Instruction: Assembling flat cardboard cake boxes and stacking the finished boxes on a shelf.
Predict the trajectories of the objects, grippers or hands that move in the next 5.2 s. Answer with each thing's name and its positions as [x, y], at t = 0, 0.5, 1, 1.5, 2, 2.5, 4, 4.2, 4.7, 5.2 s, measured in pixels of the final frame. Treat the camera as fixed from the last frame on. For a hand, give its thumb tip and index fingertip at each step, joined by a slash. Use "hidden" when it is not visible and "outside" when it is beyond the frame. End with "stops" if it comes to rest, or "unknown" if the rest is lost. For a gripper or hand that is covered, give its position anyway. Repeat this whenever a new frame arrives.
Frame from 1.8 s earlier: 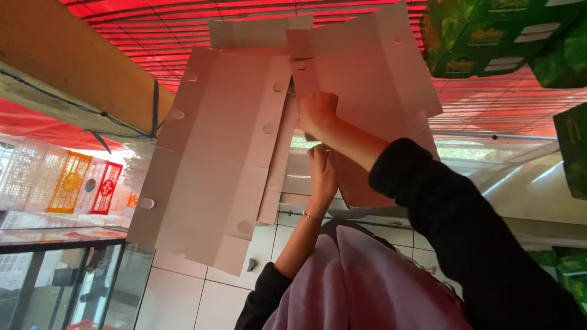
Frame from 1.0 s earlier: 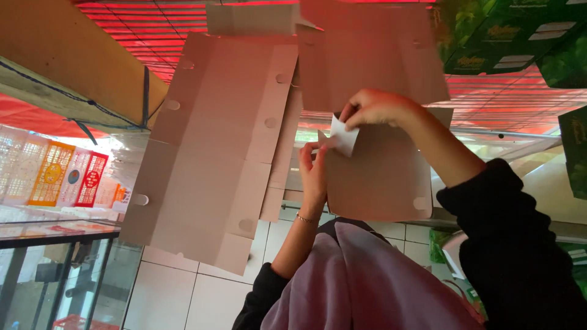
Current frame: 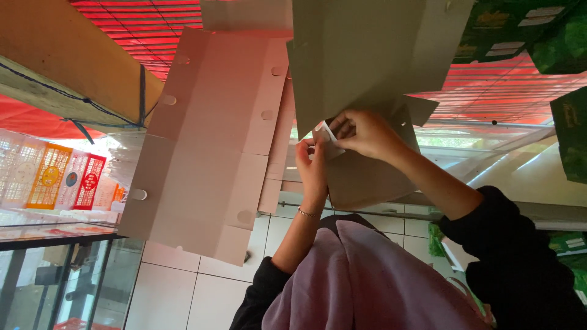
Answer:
green cardboard cake box: [367, 101] [366, 103] [363, 102] [358, 102] [357, 101] [364, 102] [351, 105] [349, 109] [344, 108] [351, 97]
left hand: [321, 140]/[322, 145] [322, 140]/[324, 144] [331, 141]/[322, 140] [327, 148]/[316, 137] [324, 146]/[314, 142] [327, 144]/[319, 153] [379, 119]/[375, 112] [386, 128]/[388, 115] [381, 128]/[384, 110] [388, 121]/[387, 106]
right hand: [338, 142]/[335, 129] [334, 145]/[332, 130] [333, 133]/[327, 134] [328, 139]/[322, 137] [334, 141]/[330, 135] [406, 129]/[434, 98] [413, 130]/[416, 127] [405, 127]/[401, 129] [399, 122]/[392, 127] [403, 120]/[397, 124]

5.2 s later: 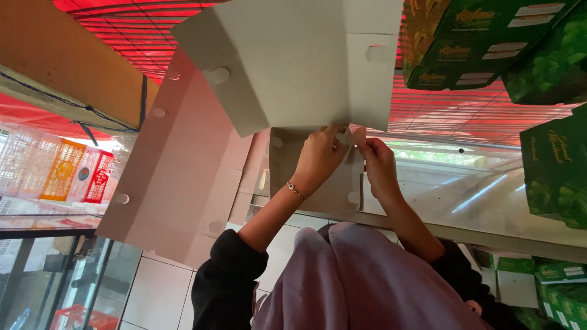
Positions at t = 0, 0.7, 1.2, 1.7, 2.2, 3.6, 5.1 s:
green cardboard cake box: [310, 119] [316, 119] [317, 125] [315, 157] [314, 160] [326, 108] [332, 125]
left hand: [340, 144]/[341, 130] [354, 145]/[351, 136] [353, 148]/[351, 135] [346, 155]/[347, 141] [351, 154]/[353, 138] [334, 118]/[329, 113] [272, 114]/[267, 105]
right hand: [361, 143]/[357, 147] [363, 139]/[359, 147] [364, 146]/[360, 144] [376, 137]/[361, 139] [371, 144]/[367, 139] [364, 128]/[370, 125] [291, 55]/[318, 47]

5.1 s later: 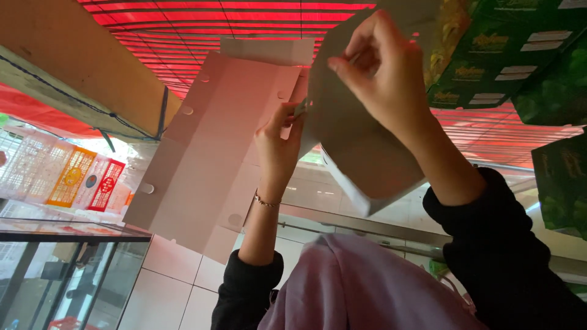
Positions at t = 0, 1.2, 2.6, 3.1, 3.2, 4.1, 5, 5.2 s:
green cardboard cake box: [362, 124] [353, 114] [362, 121] [351, 129] [351, 127] [332, 140] [345, 132] [346, 135]
left hand: [302, 114]/[298, 106] [321, 113]/[317, 109] [316, 126]/[315, 112] [284, 109]/[277, 106] [282, 107]/[276, 107] [365, 159]/[356, 140] [347, 147]/[343, 142] [356, 150]/[354, 145]
right hand: [331, 56]/[357, 50] [333, 119]/[347, 111] [334, 113]/[335, 103] [369, 186]/[375, 185] [392, 169]/[406, 172] [377, 147]/[382, 141] [376, 154]/[386, 152] [375, 155]/[380, 148]

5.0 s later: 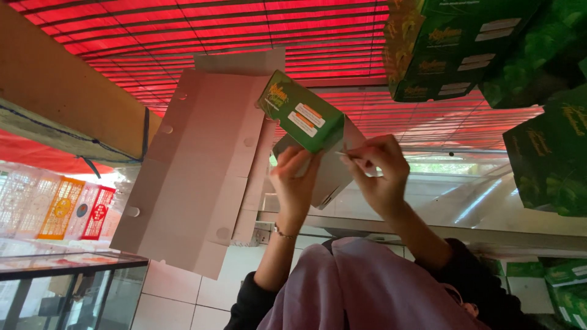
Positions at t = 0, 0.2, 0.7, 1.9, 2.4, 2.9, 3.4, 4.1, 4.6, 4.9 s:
green cardboard cake box: [314, 139] [315, 142] [315, 139] [322, 136] [318, 141] [321, 146] [332, 150] [325, 150] [334, 172] [333, 175]
left hand: [318, 153]/[313, 149] [327, 156]/[324, 151] [335, 164]/[333, 156] [337, 169]/[337, 158] [332, 161]/[333, 154] [339, 158]/[343, 149] [307, 160]/[308, 150] [273, 164]/[268, 136] [277, 184]/[280, 154] [307, 192]/[285, 169]
right hand: [346, 157]/[355, 154] [346, 158]/[348, 151] [347, 159]/[352, 154] [349, 164]/[363, 164] [350, 162]/[363, 156] [356, 162]/[370, 153] [382, 127]/[396, 124] [362, 132]/[371, 98] [381, 158]/[367, 135] [372, 177]/[374, 150]

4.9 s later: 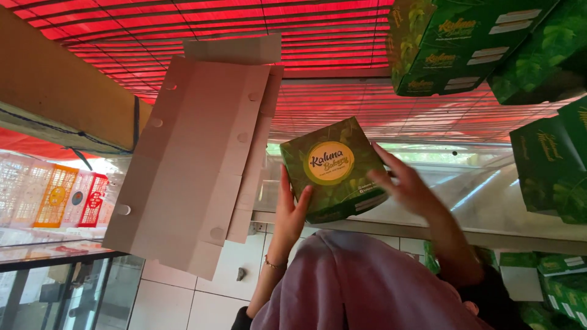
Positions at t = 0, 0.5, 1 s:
green cardboard cake box: [334, 170] [331, 164] [357, 93]
left hand: [307, 187]/[285, 163] [307, 185]/[285, 160] [312, 124]/[289, 81]
right hand: [374, 173]/[376, 144] [362, 182]/[371, 155] [408, 151]/[431, 96]

